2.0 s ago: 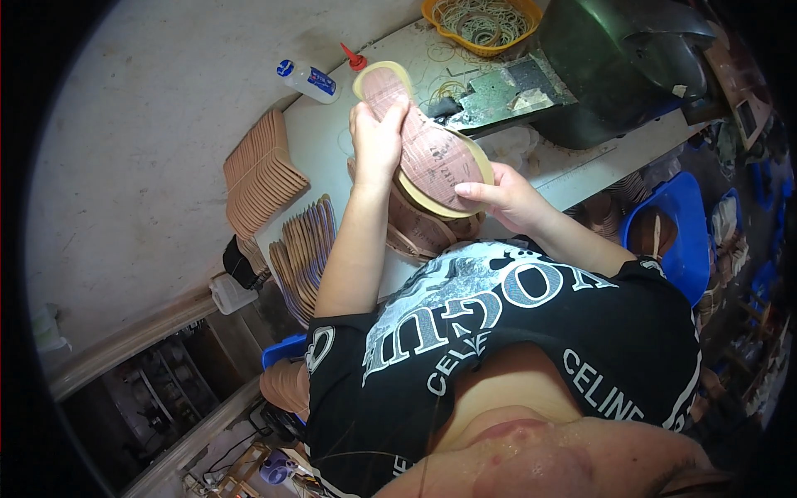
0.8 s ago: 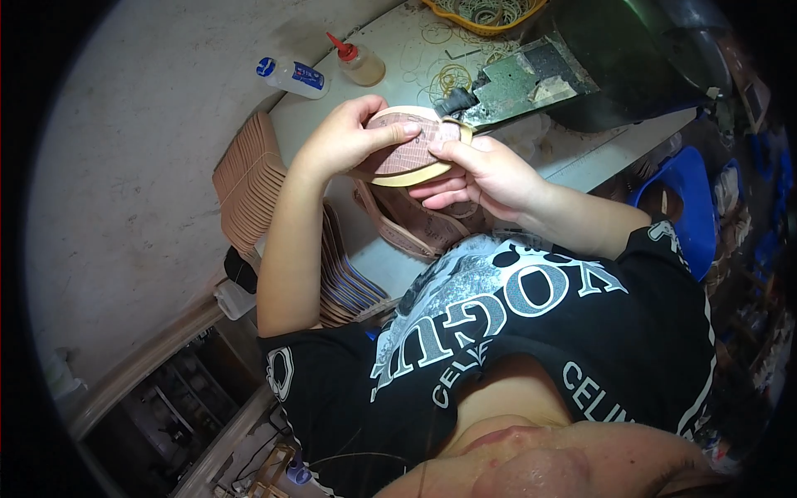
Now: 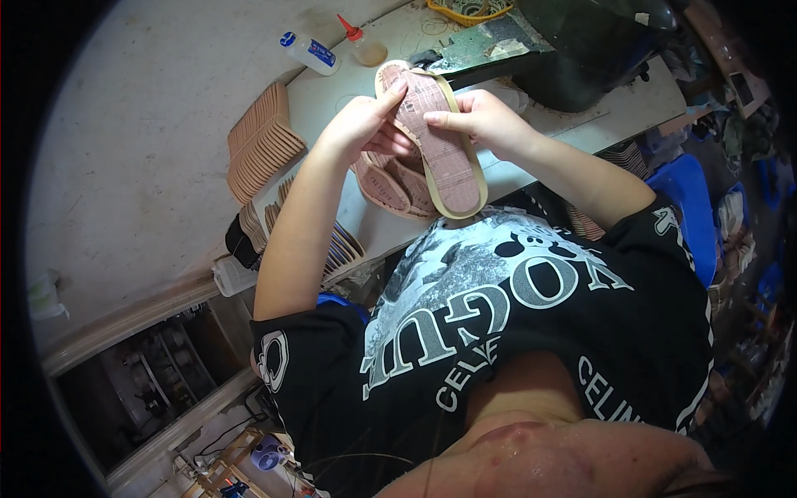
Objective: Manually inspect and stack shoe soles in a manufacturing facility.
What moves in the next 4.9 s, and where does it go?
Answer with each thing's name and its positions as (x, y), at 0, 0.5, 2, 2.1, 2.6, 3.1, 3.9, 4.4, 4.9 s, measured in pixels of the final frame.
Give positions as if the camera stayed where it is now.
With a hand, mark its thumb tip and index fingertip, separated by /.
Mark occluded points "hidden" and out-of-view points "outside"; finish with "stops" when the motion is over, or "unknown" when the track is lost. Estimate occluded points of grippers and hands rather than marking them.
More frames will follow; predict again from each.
pink insole with tan edging: (433, 137) (419, 115) (372, 120) (373, 131) (436, 132) (402, 100) (333, 158) stops
pink insole with tan edging: hidden hidden hidden hidden hidden hidden (325, 215) (324, 200) (325, 162)
left hand: (412, 91)/(409, 123) (396, 90)/(391, 107) (398, 96)/(385, 110) (397, 100)/(387, 115) (403, 89)/(397, 119) (379, 65)/(369, 92) (321, 191)/(302, 190) (340, 223)/(332, 221) (330, 156)/(307, 150)
right hand: (426, 120)/(422, 124) (453, 174)/(449, 178) (417, 92)/(405, 110) (416, 88)/(405, 107) (435, 120)/(430, 134) (416, 113)/(412, 124) (408, 212)/(436, 188) (408, 227)/(418, 211) (370, 165)/(366, 176)

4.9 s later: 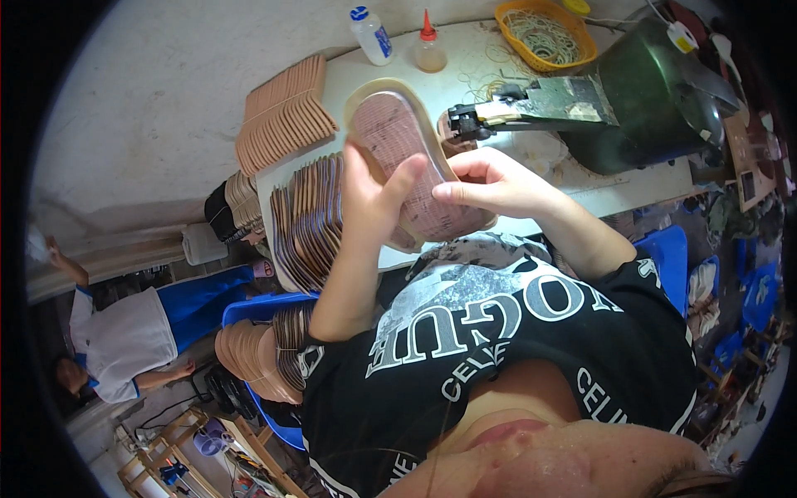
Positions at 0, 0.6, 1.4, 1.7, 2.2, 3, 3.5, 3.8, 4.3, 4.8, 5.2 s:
pink insole with tan edging: (405, 159) (461, 134) (472, 121) (469, 111) (465, 105) (474, 167) (484, 150) (483, 135) (478, 102) (473, 111) (435, 148)
left hand: (403, 154)/(371, 138) (477, 113)/(451, 92) (464, 69)/(432, 78) (468, 108)/(471, 79) (463, 106)/(448, 97) (477, 110)/(461, 133) (477, 116)/(453, 133) (466, 96)/(444, 122) (460, 73)/(445, 45) (473, 112)/(452, 102) (466, 116)/(448, 130)
right hand: (441, 177)/(423, 186) (470, 149)/(467, 165) (493, 173)/(475, 177) (482, 140)/(463, 148) (484, 121)/(460, 128) (486, 140)/(472, 144) (487, 155)/(476, 159) (486, 208)/(479, 214) (484, 139)/(470, 152) (495, 120)/(471, 139) (493, 110)/(472, 127)

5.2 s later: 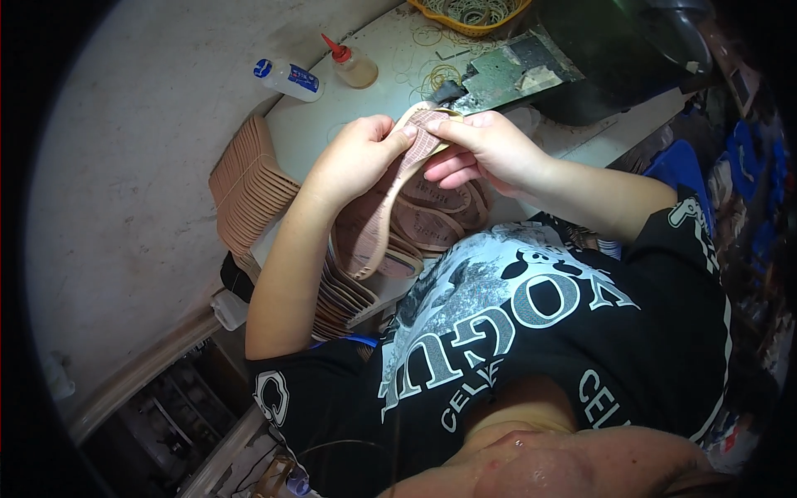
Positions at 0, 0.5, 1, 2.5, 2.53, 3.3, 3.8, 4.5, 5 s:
pink insole with tan edging: (389, 187) (478, 178) (431, 143) (371, 238) (369, 234) (360, 262) (391, 269) (323, 251) (369, 255)
left hand: (412, 131)/(403, 148) (428, 128)/(420, 171) (382, 89)/(375, 129) (356, 240)/(408, 225) (352, 244)/(405, 230) (414, 262)/(340, 234) (417, 278)/(380, 228) (401, 239)/(389, 211) (418, 249)/(394, 222)
right hand: (435, 118)/(422, 141) (475, 168)/(466, 178) (457, 151)/(450, 166) (389, 242)/(382, 223) (390, 233)/(385, 216) (403, 275)/(383, 229) (413, 251)/(397, 234) (428, 259)/(385, 235) (439, 265)/(417, 239)

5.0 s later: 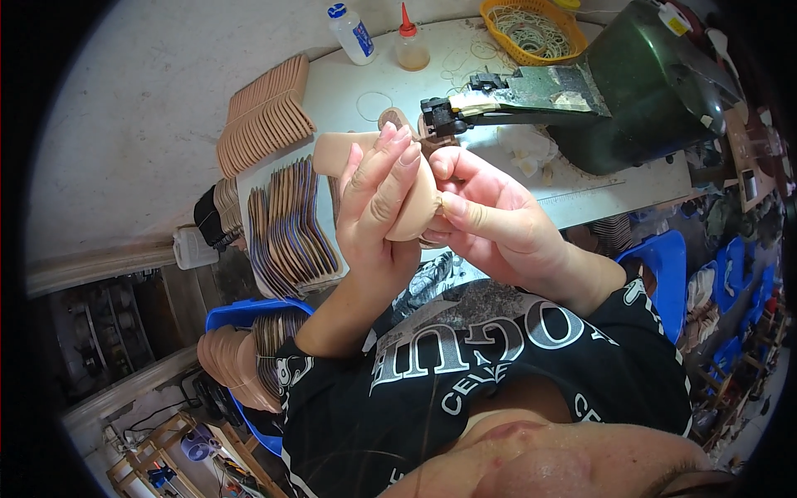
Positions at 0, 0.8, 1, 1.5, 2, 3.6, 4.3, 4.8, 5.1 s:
pink insole with tan edging: (380, 174) (412, 218) (418, 236) (408, 215) (422, 215) (436, 169) (389, 175) (399, 214) (399, 214)
pink insole with tan edging: (344, 200) (344, 200) (344, 200) (344, 200) (344, 200) (344, 200) (349, 213) (360, 197) (359, 199)
left hand: (425, 197)/(418, 151) (436, 233)/(441, 194) (440, 244)/(452, 230) (415, 181)/(414, 186) (416, 186)/(422, 187) (429, 117)/(442, 139) (333, 208)/(321, 209) (380, 202)/(342, 193) (386, 208)/(326, 188)
right hand: (451, 200)/(435, 175) (451, 191)/(443, 180) (463, 227)/(455, 210) (440, 178)/(433, 169) (447, 188)/(450, 189) (452, 176)/(445, 187) (441, 202)/(433, 175) (450, 211)/(440, 183) (470, 214)/(463, 197)

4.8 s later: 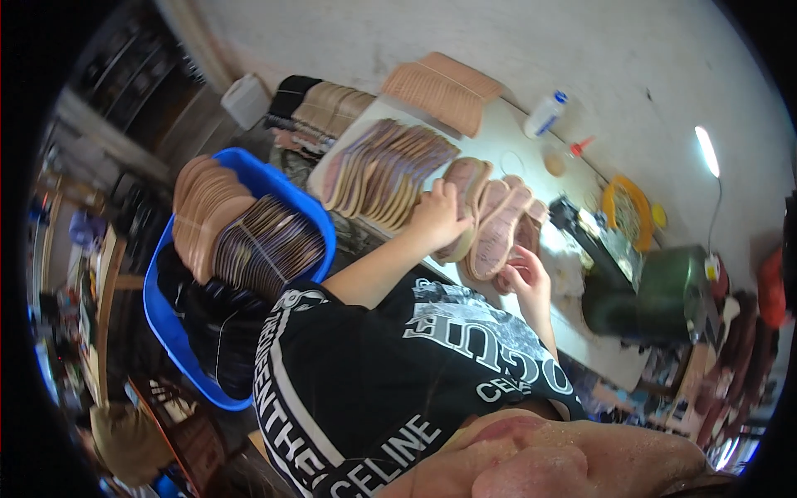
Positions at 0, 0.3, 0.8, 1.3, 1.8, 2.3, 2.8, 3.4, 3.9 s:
pink insole with tan edging: (461, 205) (479, 207) (537, 201) (520, 246) (536, 225) (545, 204) (559, 227) (555, 213) (568, 207)
left hand: (469, 222)/(451, 191) (485, 229)/(469, 178) (545, 238)/(511, 171) (533, 206)/(538, 196) (547, 215)/(544, 184) (564, 175)/(565, 151) (585, 192)/(567, 178) (581, 177)/(561, 177) (577, 205)/(568, 194)
right hand: (508, 270)/(516, 249) (518, 283)/(520, 270) (523, 279)/(530, 251) (546, 263)/(522, 272) (532, 259)/(525, 262) (545, 268)/(534, 254) (564, 265)/(557, 250) (564, 243)/(546, 234) (585, 225)/(565, 217)

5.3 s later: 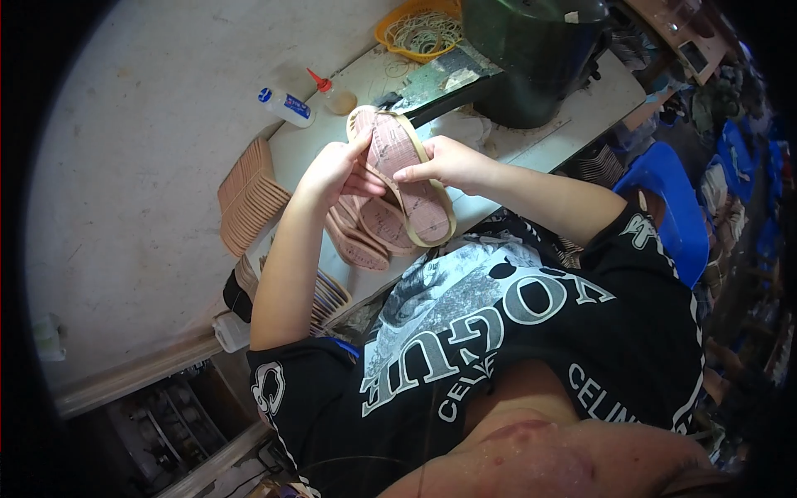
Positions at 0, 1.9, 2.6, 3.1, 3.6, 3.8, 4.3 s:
pink insole with tan edging: (405, 177) (380, 139) (359, 134) (337, 182) (412, 178) (410, 160) (366, 154)
left hand: (369, 134)/(377, 165) (374, 128)/(363, 127) (360, 122)/(353, 132) (359, 134)/(358, 146) (376, 132)/(369, 161) (372, 125)/(358, 157) (329, 110)/(331, 128)
right hand: (395, 178)/(390, 174) (388, 142)/(375, 155) (376, 126)/(363, 138) (374, 123)/(366, 137) (389, 143)/(384, 157) (427, 166)/(421, 172) (376, 146)/(367, 156)

